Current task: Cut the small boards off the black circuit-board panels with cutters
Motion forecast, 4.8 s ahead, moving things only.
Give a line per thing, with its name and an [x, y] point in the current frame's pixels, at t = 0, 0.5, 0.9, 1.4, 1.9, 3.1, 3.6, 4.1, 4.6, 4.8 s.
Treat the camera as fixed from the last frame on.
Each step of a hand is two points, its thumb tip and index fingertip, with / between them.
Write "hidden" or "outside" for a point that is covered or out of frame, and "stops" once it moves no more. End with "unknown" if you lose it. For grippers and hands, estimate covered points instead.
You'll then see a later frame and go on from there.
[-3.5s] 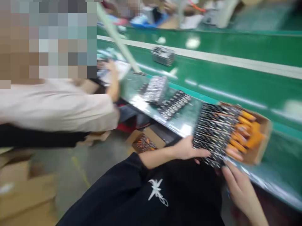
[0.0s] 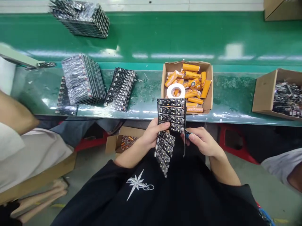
black circuit-board panel: [169, 129] [168, 131] [171, 132] [175, 135] [174, 134] [174, 143] [197, 146] [159, 117] [156, 106] [156, 106]
blue-handled cutters: [188, 134] [189, 130] [192, 133] [191, 131] [189, 129] [237, 143] [217, 143] [220, 135] [231, 120] [228, 99]
left hand: [171, 123]/[169, 123] [172, 126]/[171, 125] [173, 125]/[172, 122] [173, 130]/[176, 126] [171, 122]/[171, 120] [178, 118]/[177, 119] [210, 124]/[197, 120] [154, 97]/[144, 91] [148, 90]/[140, 77] [156, 96]/[149, 85]
right hand: [188, 135]/[183, 142] [189, 131]/[186, 141] [187, 131]/[180, 129] [191, 131]/[191, 142] [187, 129]/[182, 132] [231, 141]/[235, 142] [212, 142]/[212, 140] [215, 134]/[214, 130] [225, 121]/[228, 112] [220, 95]/[225, 93]

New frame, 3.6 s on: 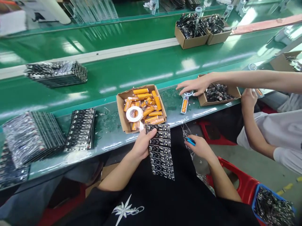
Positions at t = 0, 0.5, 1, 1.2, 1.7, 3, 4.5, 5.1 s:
black circuit-board panel: [160, 151] [122, 141] [117, 133] stops
blue-handled cutters: [190, 141] [187, 133] [183, 118] [176, 104] [168, 105] stops
light blue handheld fan housing: [185, 101] [185, 101] [185, 101] [185, 101] [179, 98] [177, 153] [172, 152] [172, 153]
orange cylindrical battery: [184, 105] [184, 105] [184, 105] [184, 105] [184, 105] [176, 148] [170, 147] [175, 150]
left hand: [159, 129]/[157, 129] [110, 124]/[101, 123] [110, 120]/[98, 111] [117, 123]/[107, 115] [134, 141]/[130, 135] [174, 143]/[173, 145] [174, 132]/[170, 140] [178, 134]/[178, 137]
right hand: [186, 142]/[186, 140] [182, 134]/[182, 131] [179, 121]/[180, 114] [168, 104]/[174, 100] [182, 111]/[185, 111] [177, 138]/[173, 140] [171, 141]/[169, 141] [174, 144]/[180, 149]

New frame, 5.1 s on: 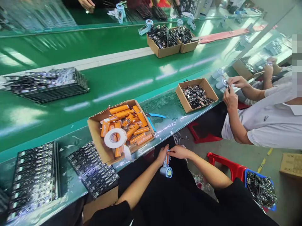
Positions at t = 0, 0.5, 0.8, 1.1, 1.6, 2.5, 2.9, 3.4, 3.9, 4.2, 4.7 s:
light blue handheld fan housing: [167, 166] [165, 167] [167, 164] [170, 157] [165, 154] [163, 148] [161, 157] [157, 171] [160, 173] [159, 171] [158, 170]
orange cylindrical battery: [168, 159] [166, 160] [168, 157] [167, 155] [166, 153] [165, 148] [163, 158] [164, 166] [166, 173] [166, 174] [179, 157]
left hand: [168, 141]/[169, 144] [172, 142]/[172, 148] [175, 142]/[170, 150] [174, 156]/[169, 147] [165, 162]/[166, 157] [158, 147]/[160, 147] [158, 150]/[160, 150] [162, 157]/[161, 161] [164, 161]/[164, 166] [161, 160]/[162, 163] [155, 156]/[155, 161]

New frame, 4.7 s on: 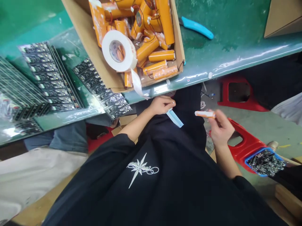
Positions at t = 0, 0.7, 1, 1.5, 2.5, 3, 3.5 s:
light blue handheld fan housing: [174, 117] [173, 129] [173, 129] [174, 134] [176, 134] [280, 50] hidden
orange cylindrical battery: [204, 114] [174, 131] [174, 132] [175, 137] hidden hidden hidden
left hand: [175, 103]/[173, 108] [181, 113]/[179, 118] [181, 114]/[178, 118] [183, 116]/[179, 121] [186, 119]/[182, 122] [174, 110]/[186, 98] [125, 107]/[115, 92]
right hand: [209, 117]/[216, 110] [185, 138]/[179, 140] [187, 134]/[181, 130] [176, 131]/[178, 128] [174, 136]/[174, 136] [252, 83]/[254, 69] unknown

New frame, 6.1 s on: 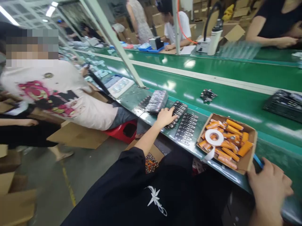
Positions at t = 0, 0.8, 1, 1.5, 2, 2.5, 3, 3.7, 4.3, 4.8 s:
black circuit-board panel: [176, 113] [175, 113] [175, 110] [194, 128] [196, 132] [196, 132] [203, 130] [205, 135] [212, 149] [207, 153]
blue-handled cutters: [259, 162] [278, 180] outside [210, 174] [209, 173] [211, 173] [213, 177] [217, 181] [218, 189] [219, 192]
left hand: [176, 115]/[172, 107] [176, 113]/[170, 104] [175, 112]/[172, 108] [185, 141]/[180, 119] [188, 144]/[188, 123] [190, 145]/[184, 121] [198, 167]/[195, 149] [204, 170]/[202, 170] [204, 166]/[192, 179] [203, 168]/[202, 155]
right hand: [248, 161]/[258, 151] [272, 182]/[280, 177] outside [211, 182]/[210, 163] [211, 178]/[209, 163] [213, 178]/[210, 166] [215, 182]/[210, 170] [220, 184]/[213, 172] [224, 191]/[211, 182] [224, 196]/[213, 185]

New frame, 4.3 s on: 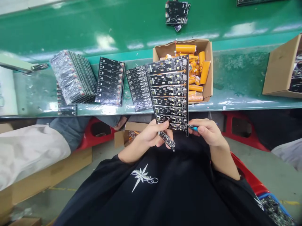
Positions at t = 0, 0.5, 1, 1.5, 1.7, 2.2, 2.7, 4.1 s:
black circuit-board panel: [170, 97] [165, 106] [168, 108] [167, 106] [171, 110] [171, 114] [173, 118] [179, 128]
blue-handled cutters: [193, 128] [196, 129] [199, 124] [195, 125] [195, 134] [196, 125] [196, 129] [199, 124]
left hand: [169, 122]/[168, 138] [169, 125]/[168, 109] [173, 123]/[168, 111] [175, 120]/[168, 107] [174, 124]/[171, 130] [176, 122]/[173, 127] [170, 115]/[169, 104] [180, 122]/[178, 121]
right hand: [197, 129]/[185, 128] [198, 132]/[188, 128] [200, 126]/[190, 120] [196, 127]/[188, 122] [201, 134]/[187, 135] [197, 127]/[189, 122] [198, 131]/[188, 128] [200, 125]/[190, 119]

